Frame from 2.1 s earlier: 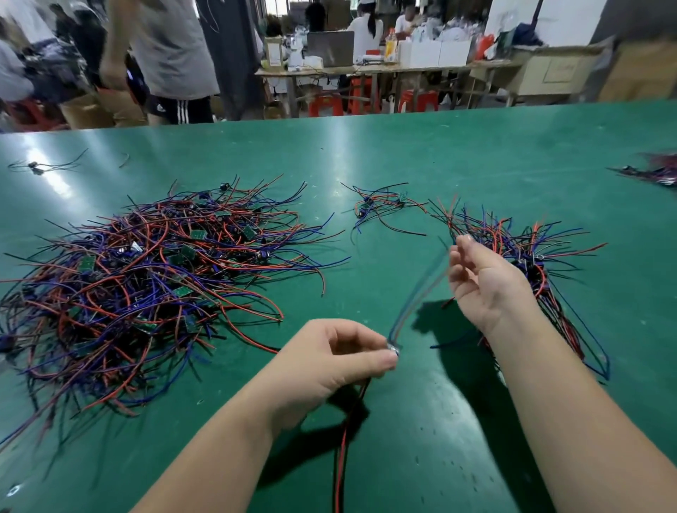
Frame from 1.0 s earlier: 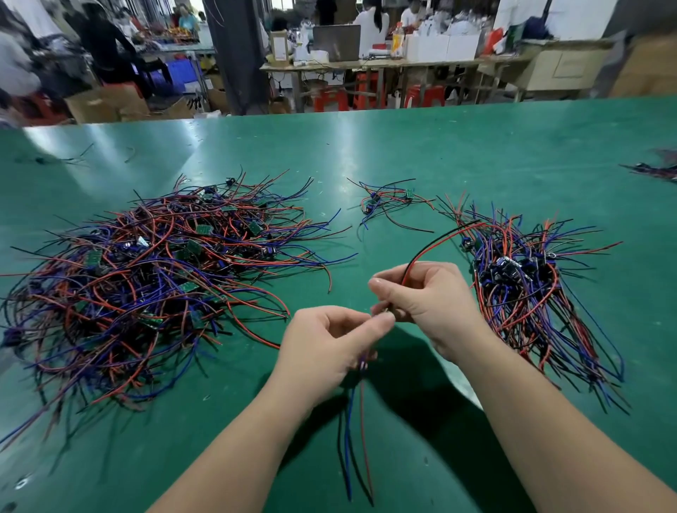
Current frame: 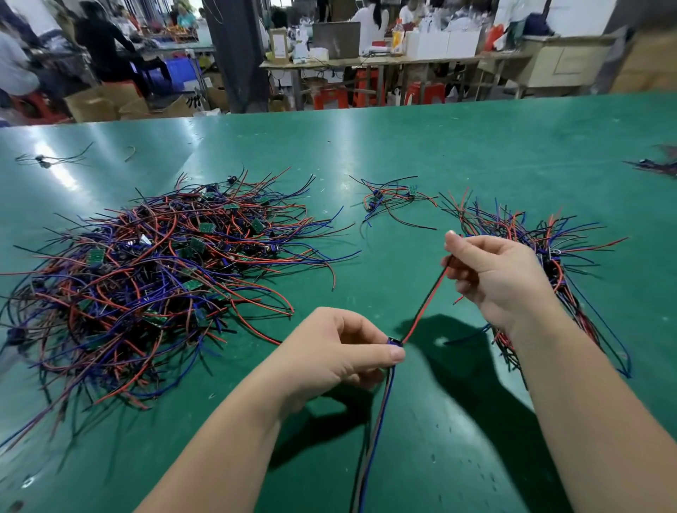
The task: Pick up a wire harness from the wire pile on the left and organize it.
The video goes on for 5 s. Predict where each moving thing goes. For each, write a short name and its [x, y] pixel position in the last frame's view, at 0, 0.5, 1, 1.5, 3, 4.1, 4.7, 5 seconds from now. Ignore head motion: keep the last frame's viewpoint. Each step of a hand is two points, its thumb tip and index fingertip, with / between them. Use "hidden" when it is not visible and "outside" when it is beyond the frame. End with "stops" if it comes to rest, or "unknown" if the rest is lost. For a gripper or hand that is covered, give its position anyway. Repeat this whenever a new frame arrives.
wire harness with small circuit board: [396, 345] [359, 293] [437, 242] [540, 265] stops
wire harness with small circuit board: hidden hidden hidden hidden [371, 293] [393, 361] [369, 283] [415, 279]
left hand: [405, 356]/[389, 354] [363, 294]/[366, 304] [348, 304]/[360, 284] [298, 307]/[308, 294] [346, 269]/[407, 298] [401, 355]/[394, 359] [374, 293]/[364, 303] [390, 308]/[392, 313]
right hand: [442, 235]/[449, 248] [353, 309]/[351, 287] [432, 250]/[430, 228] [447, 253]/[440, 241] [384, 270]/[378, 281] [445, 235]/[432, 257] [379, 280]/[373, 278] [408, 259]/[398, 257]

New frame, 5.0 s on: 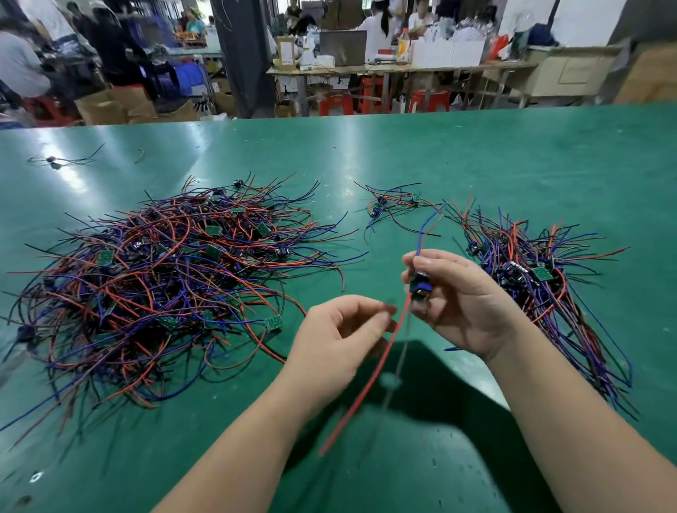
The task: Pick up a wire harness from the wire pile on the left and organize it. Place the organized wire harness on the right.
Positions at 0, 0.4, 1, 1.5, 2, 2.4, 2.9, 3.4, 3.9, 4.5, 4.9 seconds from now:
wire harness with small circuit board: [420, 287] [390, 323] [413, 365] [355, 312] [444, 252] hidden hidden hidden hidden hidden hidden
wire harness with small circuit board: [273, 324] [273, 324] [273, 324] hidden hidden hidden [363, 295] [367, 306] [385, 343] [396, 352] [362, 285]
left hand: [395, 314]/[396, 319] [399, 326]/[393, 343] [424, 377]/[405, 382] [373, 303]/[359, 318] [340, 311]/[332, 286] [276, 318]/[292, 295] [356, 284]/[345, 270] [358, 292]/[371, 296] [398, 333]/[394, 342] [397, 345]/[411, 343] [353, 286]/[360, 286]
right hand: [413, 266]/[403, 264] [373, 309]/[380, 312] [434, 251]/[442, 259] [396, 264]/[407, 256] [440, 259]/[437, 244] [483, 259]/[493, 239] [355, 316]/[347, 303] [373, 289]/[356, 291] [409, 266]/[412, 268] [438, 248]/[422, 255] [375, 294]/[374, 283]

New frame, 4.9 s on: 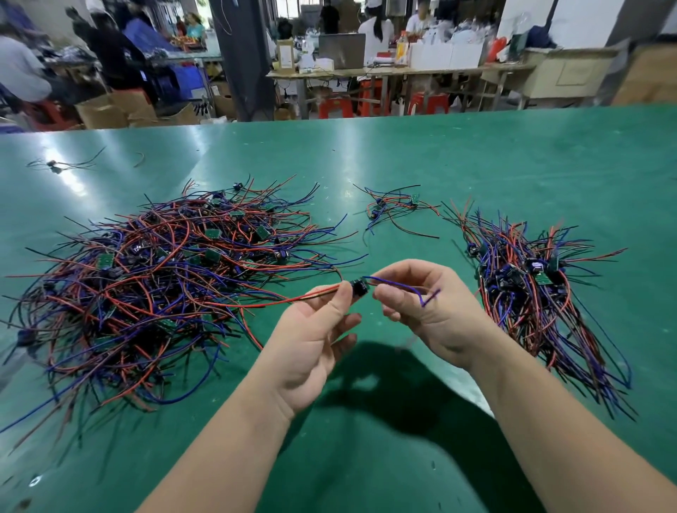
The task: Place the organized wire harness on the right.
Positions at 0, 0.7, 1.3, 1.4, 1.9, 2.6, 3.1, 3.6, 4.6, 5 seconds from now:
wire harness with small circuit board: [360, 288] [384, 315] [375, 336] [372, 330] [378, 334] [399, 346] [389, 347] [342, 306] hidden hidden
left hand: [350, 288]/[358, 288] [384, 320]/[377, 321] [377, 316]/[355, 304] [378, 310]/[368, 310] [393, 337]/[385, 337] [408, 357]/[398, 353] [400, 355]/[390, 353] [341, 293]/[345, 301] [288, 305]/[297, 288] [311, 293]/[303, 295]
right hand: [373, 297]/[372, 286] [372, 290]/[382, 268] [370, 307]/[360, 306] [372, 301]/[367, 301] [383, 294]/[384, 299] [442, 245]/[453, 253] [473, 240]/[477, 248] [356, 303]/[360, 297] [493, 249]/[492, 224] [375, 303]/[362, 304]

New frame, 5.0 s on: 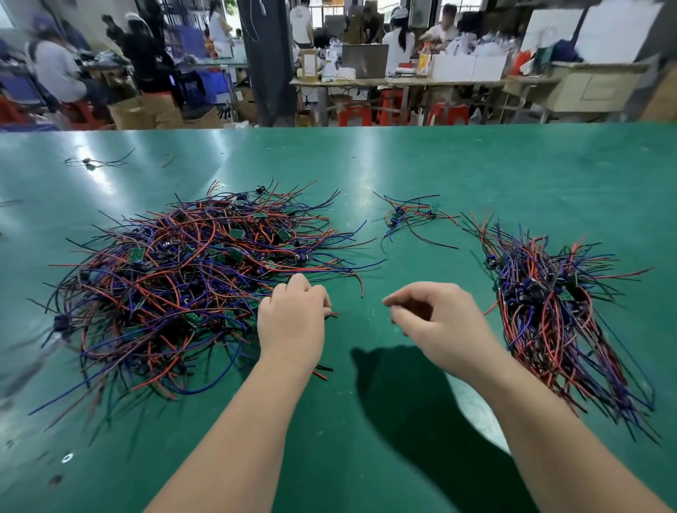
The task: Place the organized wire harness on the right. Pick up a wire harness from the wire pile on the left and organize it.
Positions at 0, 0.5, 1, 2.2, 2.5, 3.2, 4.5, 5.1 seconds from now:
wire harness with small circuit board: hidden [333, 301] [407, 286] [377, 354] [391, 311] [387, 319] [405, 318] [350, 280]
left hand: [330, 296]/[322, 297] [382, 312]/[396, 306] [330, 281]/[353, 289] [374, 334]/[365, 249] [390, 304]/[409, 311] [392, 318]/[389, 345] [401, 326]/[413, 325] [367, 287]/[354, 283]
right hand: [394, 309]/[382, 309] [370, 338]/[355, 287] [442, 248]/[419, 270] [358, 319]/[363, 330] [402, 278]/[393, 284] [381, 301]/[383, 286] [461, 262]/[461, 254] [372, 319]/[372, 297]

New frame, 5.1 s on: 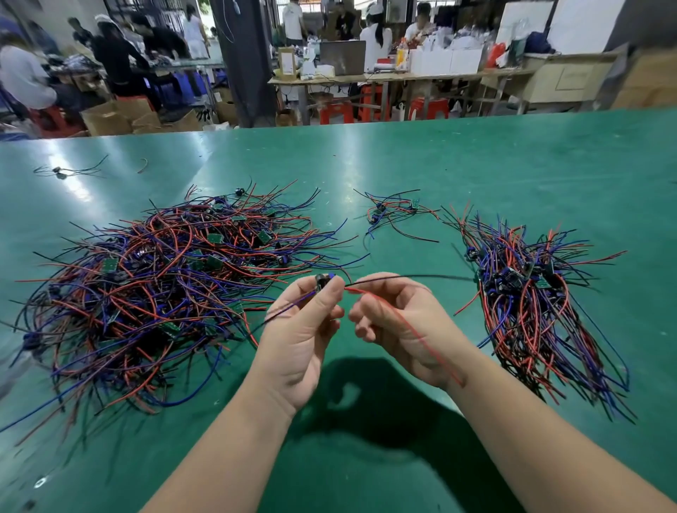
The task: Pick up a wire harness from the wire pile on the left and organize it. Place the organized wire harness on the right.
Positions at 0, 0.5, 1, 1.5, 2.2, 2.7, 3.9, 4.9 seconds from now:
wire harness with small circuit board: [325, 281] [373, 295] [370, 309] [376, 322] [383, 339] [378, 341] hidden hidden
left hand: [342, 287]/[330, 284] [360, 306]/[367, 291] [373, 315]/[376, 310] [384, 332]/[377, 326] [393, 349]/[387, 350] [386, 351]/[381, 351] [281, 322]/[290, 299] [360, 305]/[370, 305]
right hand: [347, 320]/[348, 297] [384, 283]/[382, 276] [366, 292]/[355, 300] [375, 306]/[376, 306] [444, 250]/[455, 256] [466, 239]/[475, 258] [495, 272]/[510, 282] [354, 319]/[358, 269]

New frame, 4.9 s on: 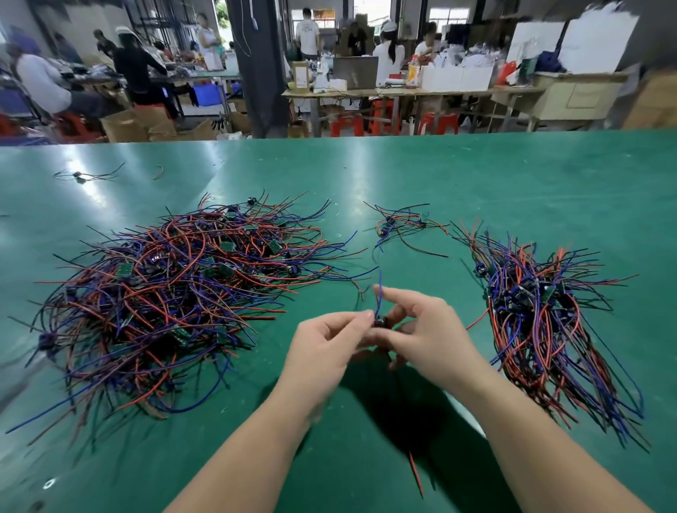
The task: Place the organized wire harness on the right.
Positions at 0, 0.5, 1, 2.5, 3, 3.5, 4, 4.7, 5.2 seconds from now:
wire harness with small circuit board: [380, 323] [366, 326] [381, 334] [365, 297] [393, 306] [387, 341] [359, 327] [483, 317] hidden
left hand: [369, 319]/[379, 320] [371, 332]/[365, 321] [383, 335]/[382, 315] [362, 305]/[380, 292] [394, 337]/[384, 321] [401, 348]/[395, 348] [376, 330]/[366, 331] [347, 333]/[360, 314] [312, 334]/[294, 313]
right hand: [362, 332]/[367, 283] [354, 353]/[353, 288] [374, 322]/[368, 325] [387, 324]/[389, 313] [400, 286]/[389, 286] [392, 299]/[402, 311] [416, 284]/[430, 284] [484, 306]/[489, 307] [472, 297]/[482, 296]

